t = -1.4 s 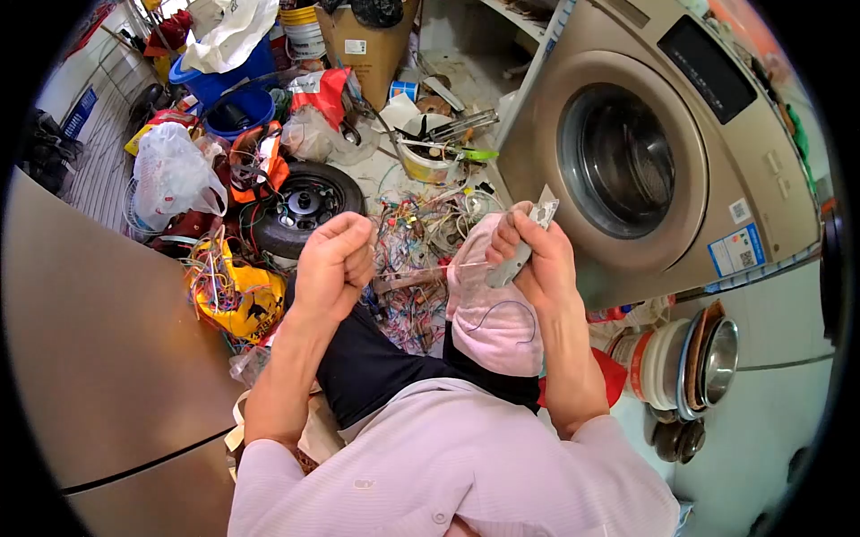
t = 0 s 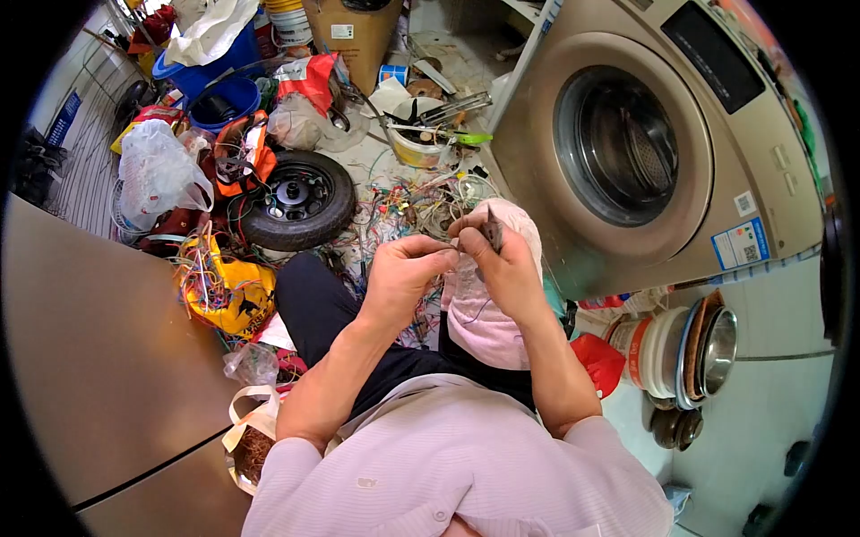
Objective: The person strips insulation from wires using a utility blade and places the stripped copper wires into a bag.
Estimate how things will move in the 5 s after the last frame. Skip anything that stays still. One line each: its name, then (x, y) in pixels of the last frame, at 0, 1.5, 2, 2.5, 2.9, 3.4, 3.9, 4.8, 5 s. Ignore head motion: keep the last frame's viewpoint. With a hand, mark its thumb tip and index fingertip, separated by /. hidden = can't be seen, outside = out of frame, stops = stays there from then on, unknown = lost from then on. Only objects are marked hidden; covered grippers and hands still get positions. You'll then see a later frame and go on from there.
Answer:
metal utility knife: (493, 234) (527, 246) (574, 236) (558, 236) (530, 234) (534, 237) (533, 237) (517, 258) (518, 259)
thin copper wire: (454, 243) (460, 277) (536, 195) (517, 177) (478, 253) (483, 238) stops
left hand: (455, 257)/(456, 253) (400, 226)/(408, 248) (294, 232)/(303, 246) (327, 226)/(333, 239) (477, 280)/(478, 264) (469, 259)/(472, 260) (488, 286)/(487, 283) (474, 272)/(478, 280) (454, 249)/(461, 252)
right hand: (465, 231)/(458, 231) (525, 213)/(517, 223) (573, 208)/(574, 222) (569, 203)/(561, 212) (534, 199)/(524, 211) (537, 201)/(523, 210) (536, 201)/(519, 206) (487, 252)/(484, 251) (487, 258)/(486, 258)

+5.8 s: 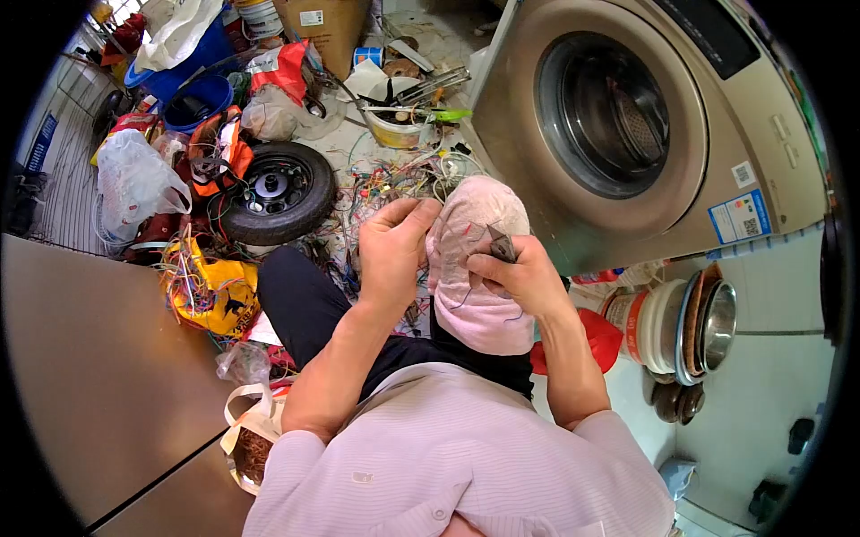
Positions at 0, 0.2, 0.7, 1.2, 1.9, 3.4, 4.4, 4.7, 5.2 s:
metal utility knife: (501, 250) (508, 246) (519, 227) (550, 219) (541, 212) (505, 249) (498, 216) (574, 179) (573, 174)
thin copper wire: (454, 234) (455, 231) (458, 238) (505, 215) (477, 233) (458, 233) (450, 224) (498, 215) (494, 223)
left hand: (434, 201)/(433, 209) (431, 203)/(433, 209) (452, 253)/(455, 243) (398, 247)/(403, 242) (324, 191)/(340, 188) (448, 224)/(454, 225) (449, 228)/(452, 238) (465, 254)/(468, 261) (443, 274)/(454, 285)
right hand: (472, 261)/(469, 268) (476, 257)/(475, 264) (493, 221)/(492, 225) (519, 215)/(520, 222) (505, 218)/(509, 223) (470, 235)/(470, 230) (461, 223)/(460, 214) (530, 166)/(528, 172) (542, 157)/(540, 164)

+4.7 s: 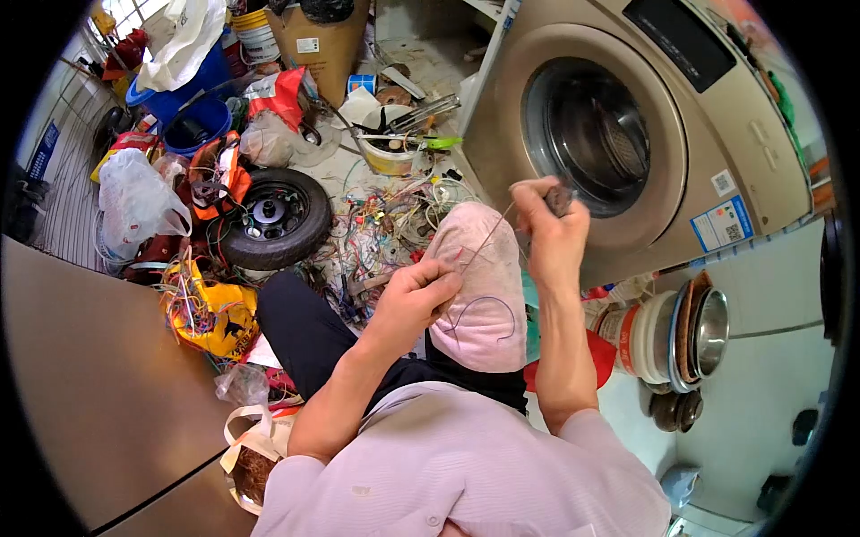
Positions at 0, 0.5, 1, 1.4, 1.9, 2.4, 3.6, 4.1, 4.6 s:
metal utility knife: (556, 203) (556, 198) (598, 220) (575, 219) (439, 189) (180, 200) (306, 250) (518, 224) (507, 291)
thin copper wire: (486, 239) (483, 247) (548, 230) (517, 242) (395, 198) hidden hidden hidden hidden
left hand: (457, 276)/(460, 283) (437, 295)/(447, 305) (295, 258)/(297, 273) (244, 266)/(250, 268) (184, 329)/(192, 330) (151, 444)/(156, 440) (244, 500)/(222, 487) (282, 376)/(270, 362) (450, 303)/(449, 298)
right hand: (515, 193)/(514, 198) (526, 183)/(524, 189) (594, 189)/(588, 195) (566, 191)/(561, 191) (406, 174)/(403, 167) (135, 222)/(138, 204) (271, 251)/(268, 242) (478, 232)/(472, 224) (490, 299)/(492, 290)

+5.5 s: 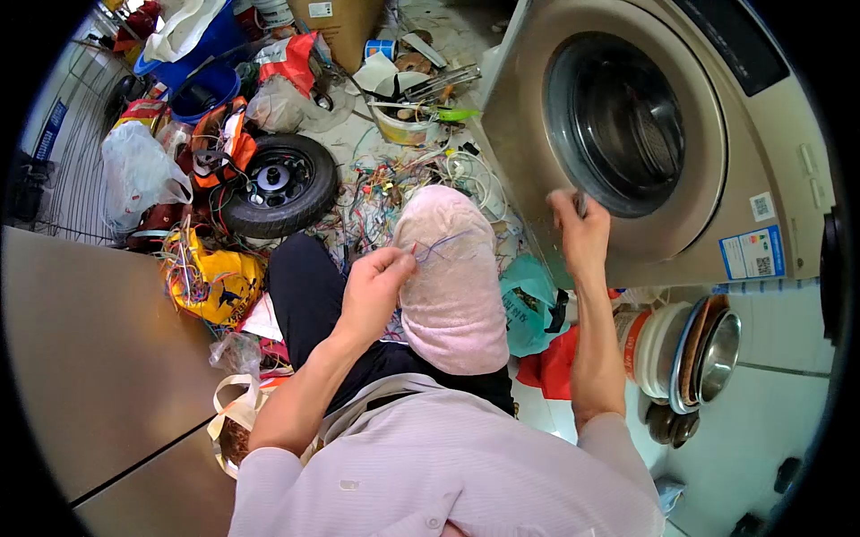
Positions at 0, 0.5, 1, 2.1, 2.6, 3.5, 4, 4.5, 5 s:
metal utility knife: (580, 204) (530, 261) (479, 243) (474, 239) (476, 240) (473, 245) (517, 358) (478, 253) (488, 268)
blue insulated wire: (437, 244) (422, 183) (454, 210) (450, 229) (444, 241) (443, 244) (409, 263) (438, 253) (472, 220)
left hand: (414, 261)/(419, 270) (418, 206)/(419, 209) (439, 247)/(430, 245) (430, 266)/(421, 271) (415, 298)/(407, 306) (393, 312)/(387, 319) (376, 285)/(375, 292) (385, 251)/(378, 211) (457, 257)/(457, 237)
right hand: (549, 209)/(547, 214) (517, 263)/(517, 248) (465, 243)/(470, 227) (460, 247)/(462, 228) (463, 248)/(466, 229) (464, 251)/(467, 232) (500, 366)/(487, 343) (442, 272)/(441, 264) (472, 237)/(467, 239)

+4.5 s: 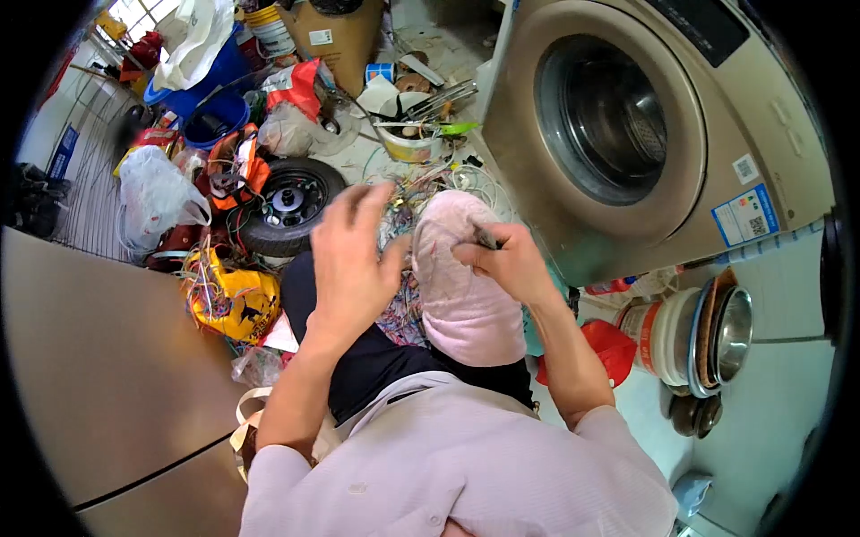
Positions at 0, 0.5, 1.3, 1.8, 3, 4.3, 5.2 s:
metal utility knife: (486, 243) (497, 259) (501, 235) (486, 242) (487, 240) (512, 248) (500, 266)
blue insulated wire: (450, 244) (478, 216) (460, 214) (460, 215) (464, 227) (477, 255) (470, 253)
left hand: (403, 242)/(395, 206) (468, 250)/(467, 233) (457, 248)/(453, 251) (454, 251)/(450, 252) (444, 274)/(441, 278) (426, 300)/(427, 299) (455, 285)/(455, 284)
right hand: (455, 263)/(454, 257) (480, 232)/(476, 234) (494, 238)/(499, 218) (480, 254)/(473, 232) (478, 253)/(473, 232) (500, 248)/(495, 230) (480, 250)/(480, 261)

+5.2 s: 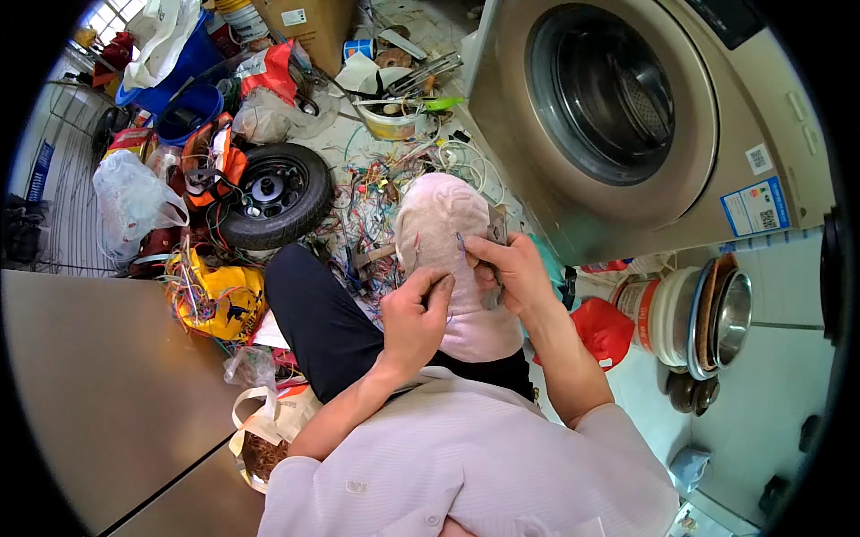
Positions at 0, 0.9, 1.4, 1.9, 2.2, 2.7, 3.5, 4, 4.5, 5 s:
metal utility knife: (494, 258) (475, 265) (462, 279) (480, 270) (480, 276) (483, 271) (480, 274) (483, 275) stops
blue insulated wire: (461, 244) (440, 223) (434, 233) (447, 226) (445, 233) (443, 237) (445, 246) (448, 250) stops
left hand: (446, 281)/(446, 280) (419, 282)/(418, 277) (420, 278)/(422, 278) (424, 279)/(429, 276) (426, 277)/(429, 277) (432, 283)/(436, 280) (432, 271)/(438, 269) (410, 260)/(412, 258) (447, 288)/(451, 282) (444, 280)/(448, 279)
right hand: (472, 241)/(472, 253) (447, 254)/(445, 257) (438, 268)/(440, 274) (451, 261)/(450, 266) (448, 271)/(447, 272) (456, 265)/(452, 268) (451, 275)/(451, 272) (449, 277)/(452, 275) (454, 277)/(452, 277) (459, 277)/(454, 275)

